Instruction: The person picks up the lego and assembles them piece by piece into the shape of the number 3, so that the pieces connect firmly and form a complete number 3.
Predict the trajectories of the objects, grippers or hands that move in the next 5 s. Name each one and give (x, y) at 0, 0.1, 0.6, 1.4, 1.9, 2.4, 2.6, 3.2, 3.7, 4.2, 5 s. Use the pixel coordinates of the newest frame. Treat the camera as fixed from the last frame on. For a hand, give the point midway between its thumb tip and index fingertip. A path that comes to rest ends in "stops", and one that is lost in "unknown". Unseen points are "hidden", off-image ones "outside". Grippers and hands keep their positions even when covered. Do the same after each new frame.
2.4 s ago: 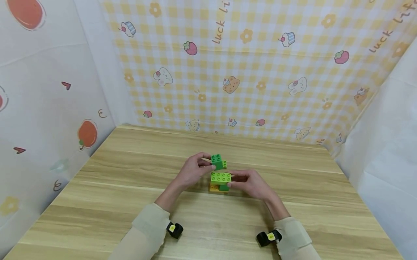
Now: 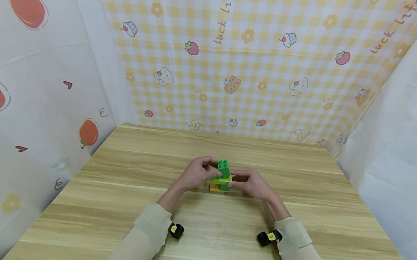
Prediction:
right hand: (225, 179) (225, 179) (224, 180) (225, 180) (225, 181) (224, 181) (224, 181) (227, 173) stops

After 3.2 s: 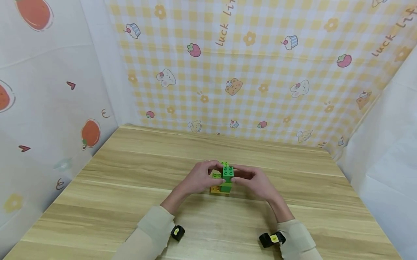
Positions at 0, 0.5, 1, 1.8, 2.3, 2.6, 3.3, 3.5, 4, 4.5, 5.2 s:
left hand: (223, 178) (224, 178) (224, 178) (223, 178) (223, 179) (223, 179) (223, 179) (222, 179) (222, 178) (218, 175) (211, 163)

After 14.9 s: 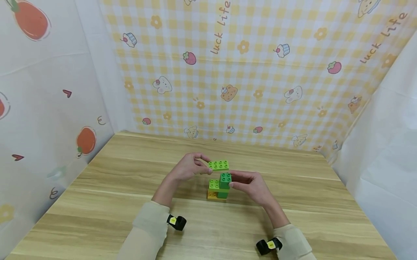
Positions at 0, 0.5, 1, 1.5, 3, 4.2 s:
lime green flat brick: (219, 165) (219, 167) (220, 169) (220, 171) (221, 175) (220, 176)
left hand: (209, 168) (210, 169) (210, 172) (210, 173) (212, 177) (211, 178)

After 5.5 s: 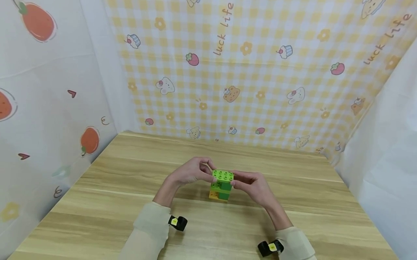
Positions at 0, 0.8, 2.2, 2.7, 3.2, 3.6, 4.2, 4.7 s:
dark green square brick: (226, 186) (226, 186) (227, 171) (225, 168) (224, 169) (223, 170) stops
lime green flat brick: (223, 176) (223, 175) (223, 163) (221, 159) (220, 161) (219, 163) (219, 165) (218, 167)
left hand: (213, 178) (212, 188) (210, 177) (209, 177) (209, 177) (209, 178) (208, 181) (208, 182)

